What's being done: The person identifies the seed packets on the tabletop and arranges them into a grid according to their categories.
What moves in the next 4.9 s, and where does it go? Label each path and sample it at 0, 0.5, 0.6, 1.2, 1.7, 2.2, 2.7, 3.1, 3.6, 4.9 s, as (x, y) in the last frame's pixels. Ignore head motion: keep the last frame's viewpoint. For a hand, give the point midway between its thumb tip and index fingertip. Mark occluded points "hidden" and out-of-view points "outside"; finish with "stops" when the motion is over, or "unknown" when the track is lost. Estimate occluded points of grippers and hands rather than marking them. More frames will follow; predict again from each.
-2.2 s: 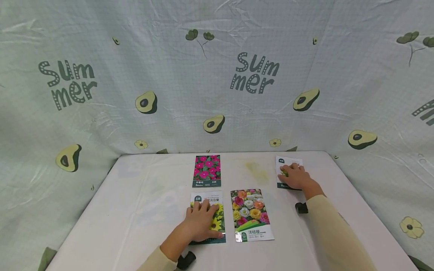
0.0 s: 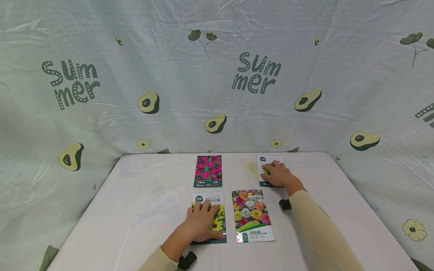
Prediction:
white and green seed packet: (271, 171) (268, 170) (267, 171) (263, 170) (259, 170) (256, 170) (253, 172) (251, 171) (249, 169) hidden
right hand: (259, 170) (256, 170) (255, 170) (251, 170) (247, 170) (244, 170) (241, 171) (239, 171) (238, 169) unknown

